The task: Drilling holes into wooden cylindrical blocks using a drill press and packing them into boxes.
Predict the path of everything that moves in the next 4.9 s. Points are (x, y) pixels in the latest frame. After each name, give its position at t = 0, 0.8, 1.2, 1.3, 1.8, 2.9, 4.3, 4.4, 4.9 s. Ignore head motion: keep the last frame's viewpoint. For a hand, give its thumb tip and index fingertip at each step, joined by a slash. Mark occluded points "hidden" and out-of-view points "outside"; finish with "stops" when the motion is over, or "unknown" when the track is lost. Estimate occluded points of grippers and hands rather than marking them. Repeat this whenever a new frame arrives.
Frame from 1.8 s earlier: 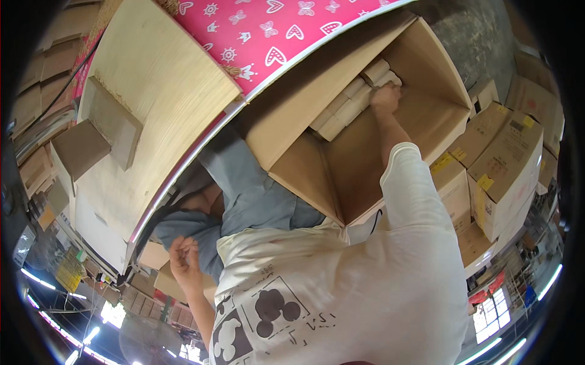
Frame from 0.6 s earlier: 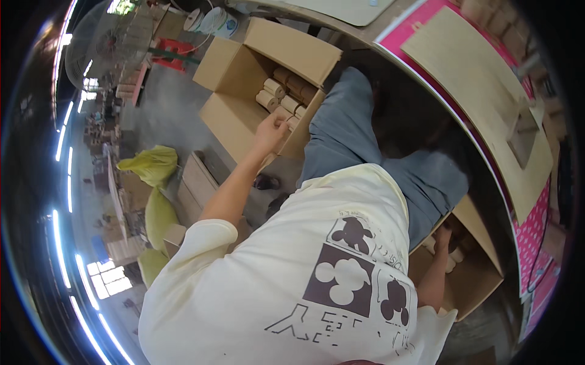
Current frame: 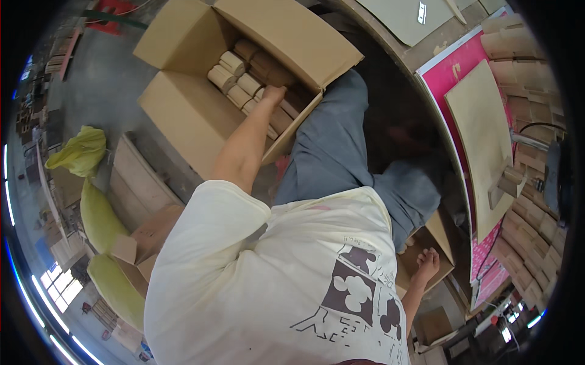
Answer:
slotted wooden cylinder block: (263, 95) (268, 83) (257, 62) (281, 56) (522, 177) (524, 180) (517, 167) stops
drill press lever with red knob: hidden hidden hidden hidden hidden hidden (555, 216) (545, 223) hidden
left hand: (284, 88)/(278, 93) (275, 84)/(272, 89) (270, 73)/(249, 63) (288, 73)/(261, 50) (472, 130)/(491, 102) (484, 156)/(501, 126) (489, 164)/(505, 138) stops
right hand: (430, 249)/(429, 247) (406, 208)/(404, 203) (390, 194)/(388, 189) (390, 195)/(388, 190) (384, 193)/(384, 186) (390, 187)/(388, 179) (560, 216)/(556, 204) (551, 222)/(549, 210) unknown

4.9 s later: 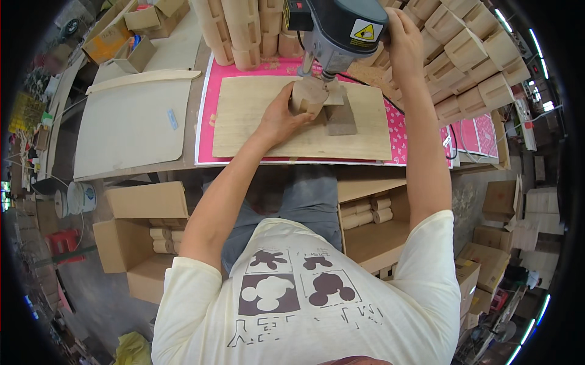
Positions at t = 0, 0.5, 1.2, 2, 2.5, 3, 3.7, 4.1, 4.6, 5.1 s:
slotted wooden cylinder block: (309, 96) (293, 104) (302, 97) (309, 96) (309, 96) (308, 95) (301, 112) (300, 105) (305, 94) (308, 95)
drill press lever with red knob: (388, 21) hidden hidden (385, 23) (395, 64) (389, 28) hidden hidden hidden hidden
left hand: (313, 116)/(300, 83) (297, 127)/(274, 102) (310, 119)/(288, 86) (316, 115)/(300, 86) (317, 115)/(301, 84) (316, 114)/(301, 84) (294, 145)/(272, 114) (305, 130)/(289, 91) (315, 115)/(297, 82) (317, 115)/(300, 84)
right hand: (391, 15)/(380, 12) (373, 88)/(368, 88) (351, 116)/(352, 112) (386, 14)/(372, 13) (395, 58)/(385, 53) (390, 22)/(381, 17) (367, 96)/(365, 92) (356, 108)/(357, 103) stops

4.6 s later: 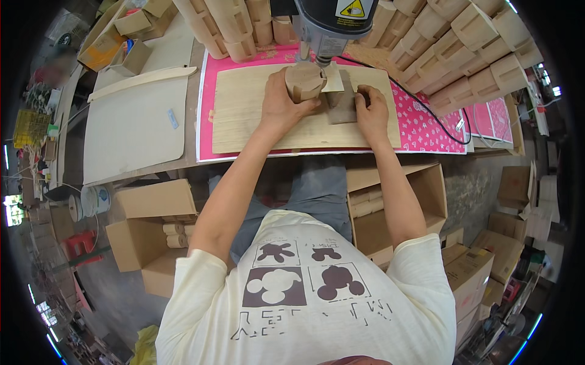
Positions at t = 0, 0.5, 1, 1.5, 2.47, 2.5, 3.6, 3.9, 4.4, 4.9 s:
slotted wooden cylinder block: (305, 81) (308, 82) (309, 82) (310, 83) (298, 84) (297, 84) (332, 158) (332, 165) (379, 185) (353, 190)
drill press lever with red knob: hidden hidden outside (396, 42) outside stops
left hand: (317, 103)/(295, 69) (320, 102)/(298, 71) (321, 101)/(304, 73) (321, 100)/(302, 71) (309, 104)/(295, 76) (307, 104)/(292, 77) (324, 181)/(324, 147) (321, 184)/(325, 151) (329, 180)/(340, 159) (263, 198)/(264, 184)
right hand: (359, 95)/(360, 89) (359, 95)/(360, 89) outside (392, 33)/(380, 28) (362, 58)/(364, 50) (361, 72)/(361, 65) (323, 182)/(345, 151) (325, 188)/(345, 159) (379, 196)/(381, 185) (355, 190)/(353, 192)

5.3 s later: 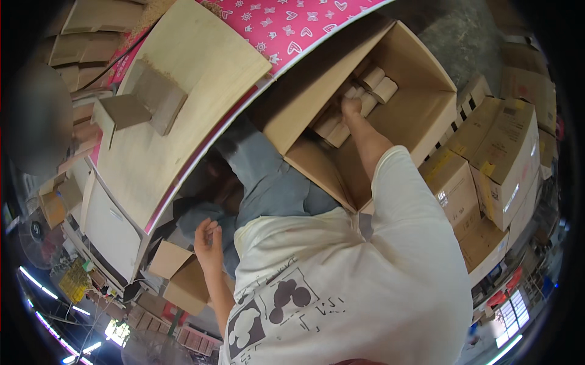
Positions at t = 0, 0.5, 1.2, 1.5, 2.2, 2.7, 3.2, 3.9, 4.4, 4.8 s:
slotted wooden cylinder block: (354, 93) (365, 105) (366, 103) (368, 93) hidden hidden hidden hidden hidden hidden
slotted wooden cylinder block: (217, 261) (217, 261) (217, 261) (217, 261) (217, 261) (217, 261) (220, 254) (230, 245) (207, 260) (154, 271)
left hand: (217, 228)/(209, 219) (218, 230)/(211, 220) (228, 229)/(220, 219) (224, 230)/(214, 223) (220, 238)/(225, 237) (224, 230)/(229, 236) (224, 243)/(232, 250) (233, 237)/(239, 234) (215, 253)/(215, 245) (170, 246)/(157, 241)
right hand: (340, 92)/(345, 96) (347, 83)/(345, 87) (347, 86)/(343, 89) (343, 87)/(338, 90) (344, 70)/(348, 75) (286, 162)/(303, 164) (282, 162)/(296, 167) (277, 161)/(290, 162) (269, 158)/(280, 160) (266, 155)/(276, 157)

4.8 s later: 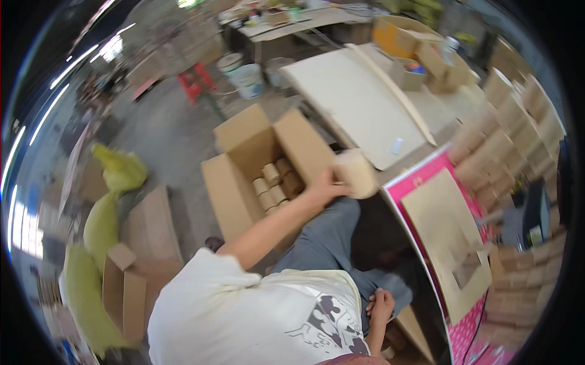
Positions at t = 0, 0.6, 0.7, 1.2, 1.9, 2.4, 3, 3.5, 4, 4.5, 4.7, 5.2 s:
slotted wooden cylinder block: (355, 173) (434, 200) (432, 198) (444, 207) (471, 233) (475, 238) (473, 237) (472, 235) (470, 234) (469, 234) (473, 234) (475, 239)
drill press lever with red knob: hidden hidden hidden hidden hidden hidden (535, 210) (531, 212) (529, 234) (508, 252) (508, 260) (534, 242)
left hand: (351, 190)/(353, 170) (421, 215)/(430, 188) (420, 215)/(425, 197) (431, 224)/(437, 191) (453, 247)/(466, 214) (456, 252)/(469, 221) (452, 247)/(466, 222) (453, 244)/(467, 219) (452, 244)/(465, 218) (452, 241)/(464, 215) (453, 246)/(467, 225) (458, 254)/(471, 223)
right hand: (378, 289)/(373, 296) (384, 289)/(380, 296) (382, 289)/(378, 296) (373, 288)/(367, 293) (372, 288)/(367, 291) (372, 287)/(366, 290) (414, 281)/(406, 285) (541, 215)/(532, 210) (536, 236)/(532, 233) (514, 256)/(518, 253) (513, 261)/(516, 258) (546, 222)/(542, 215)

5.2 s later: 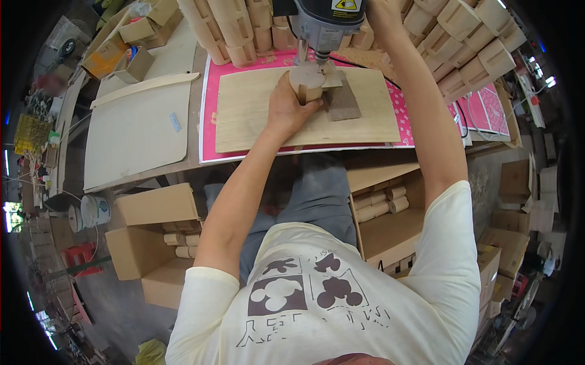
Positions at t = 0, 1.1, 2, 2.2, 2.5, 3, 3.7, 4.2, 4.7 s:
slotted wooden cylinder block: (307, 82) (298, 89) (305, 84) (305, 85) (305, 85) (306, 84) (307, 84) (290, 87) (293, 86)
drill press lever with red knob: (375, 5) hidden hidden (371, 9) (382, 5) (391, 47) outside hidden hidden
left hand: (320, 102)/(297, 71) (306, 108)/(285, 79) (310, 105)/(294, 71) (309, 104)/(293, 71) (310, 103)/(295, 70) (310, 104)/(294, 70) (311, 104)/(297, 72) (295, 110)/(274, 88) (302, 107)/(282, 72)
right hand: outside (348, 80)/(348, 78) (362, 35)/(353, 36) outside outside (386, 45)/(375, 35) outside (359, 71)/(357, 71) (352, 82)/(354, 79)

